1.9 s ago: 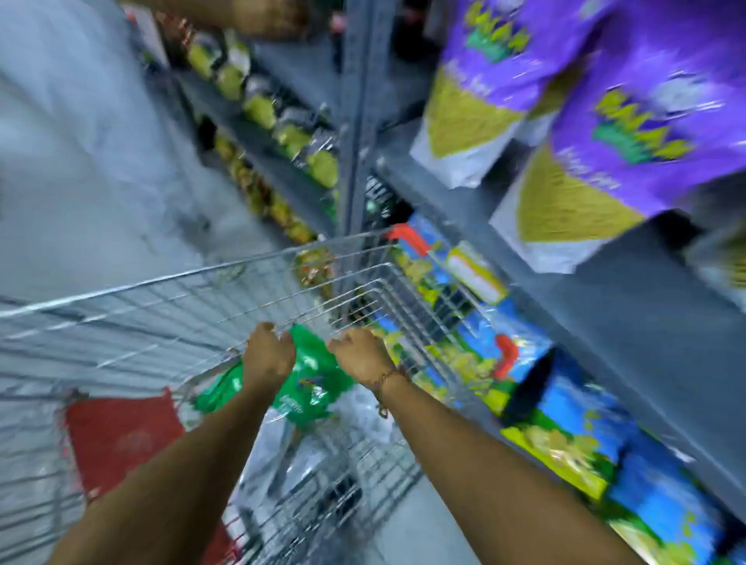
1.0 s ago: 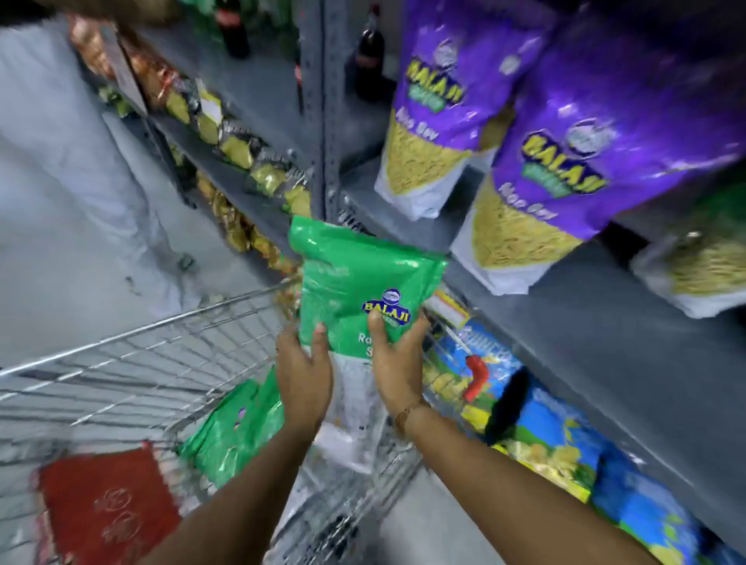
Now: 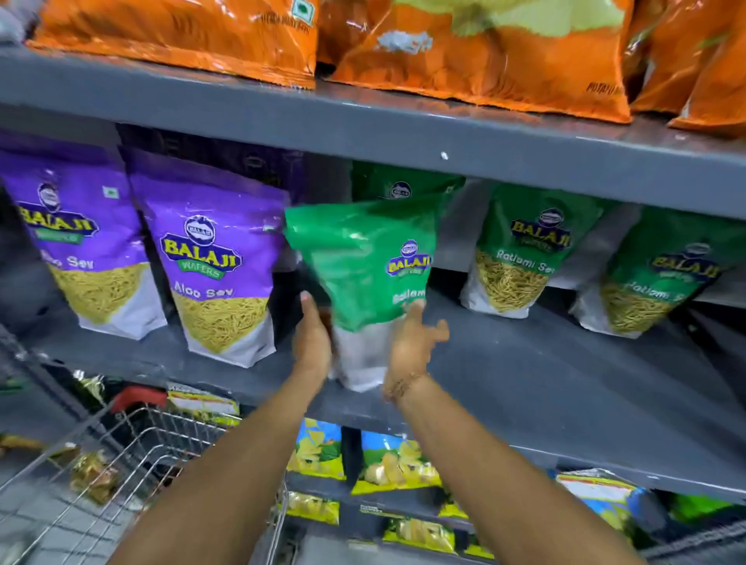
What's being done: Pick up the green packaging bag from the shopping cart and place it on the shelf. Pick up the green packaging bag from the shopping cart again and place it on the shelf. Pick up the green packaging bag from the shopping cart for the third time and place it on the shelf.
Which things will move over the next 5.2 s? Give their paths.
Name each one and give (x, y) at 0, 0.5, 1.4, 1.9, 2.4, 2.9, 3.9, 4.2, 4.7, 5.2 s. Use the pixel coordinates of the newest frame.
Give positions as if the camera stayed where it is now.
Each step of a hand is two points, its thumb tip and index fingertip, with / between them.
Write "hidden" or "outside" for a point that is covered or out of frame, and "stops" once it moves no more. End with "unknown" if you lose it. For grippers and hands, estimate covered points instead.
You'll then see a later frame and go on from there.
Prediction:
green Balaji snack bag: (364, 285) (393, 286) hidden hidden (406, 295) stops
green Balaji snack bag: hidden hidden outside outside (199, 504) (598, 334) (588, 314) (580, 317) stops
left hand: (304, 296)/(338, 318) (368, 310)/(347, 320) outside outside (206, 530)/(173, 501) (531, 339)/(507, 325) (567, 346)/(519, 342) (453, 377)/(447, 384) outside outside
right hand: (420, 298)/(433, 311) (435, 312)/(414, 306) outside/(131, 559) (142, 542)/(152, 532) (327, 474)/(307, 441) (621, 365)/(606, 353) (613, 338)/(568, 331) (542, 400)/(524, 409) outside outside

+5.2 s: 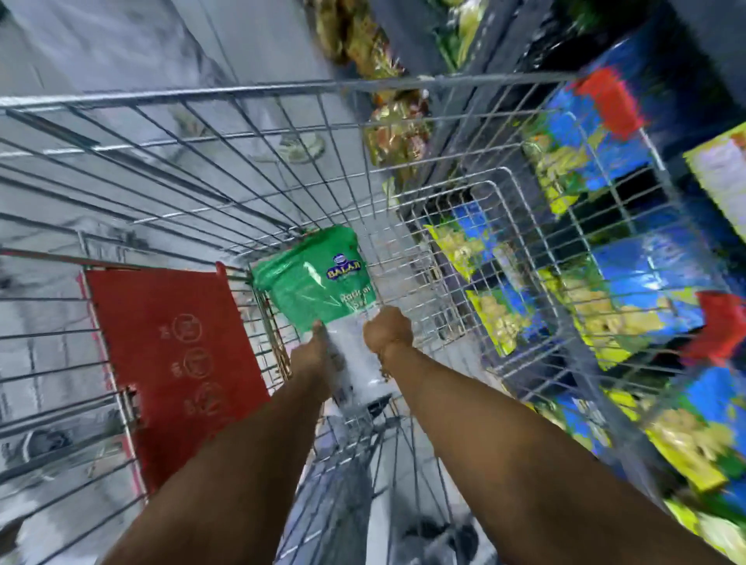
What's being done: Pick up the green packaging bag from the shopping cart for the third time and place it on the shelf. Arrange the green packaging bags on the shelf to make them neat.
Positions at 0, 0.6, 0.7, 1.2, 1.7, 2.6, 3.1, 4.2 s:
right hand: (378, 321)/(386, 318) outside unknown

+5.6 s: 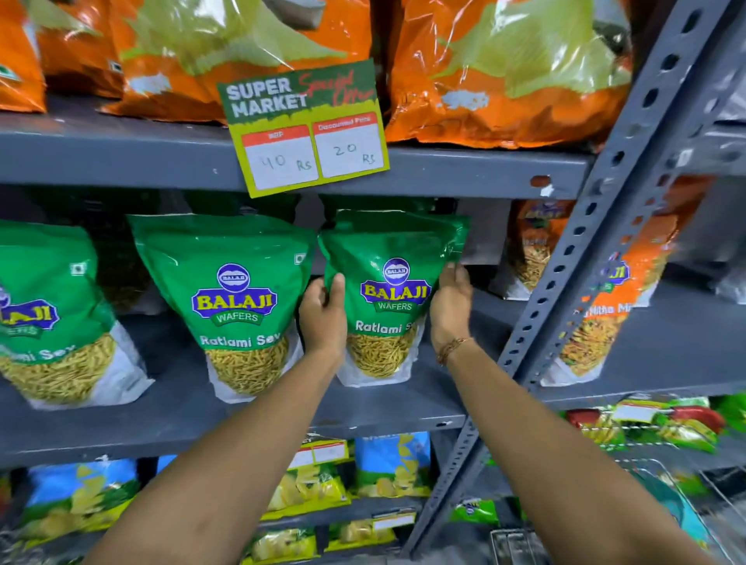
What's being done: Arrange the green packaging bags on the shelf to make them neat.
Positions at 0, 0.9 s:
green Balaji snack bag: (388, 297) (409, 300)
left hand: (339, 275)/(342, 292) (395, 329)/(362, 313)
right hand: (448, 269)/(441, 263) (455, 319)/(449, 322)

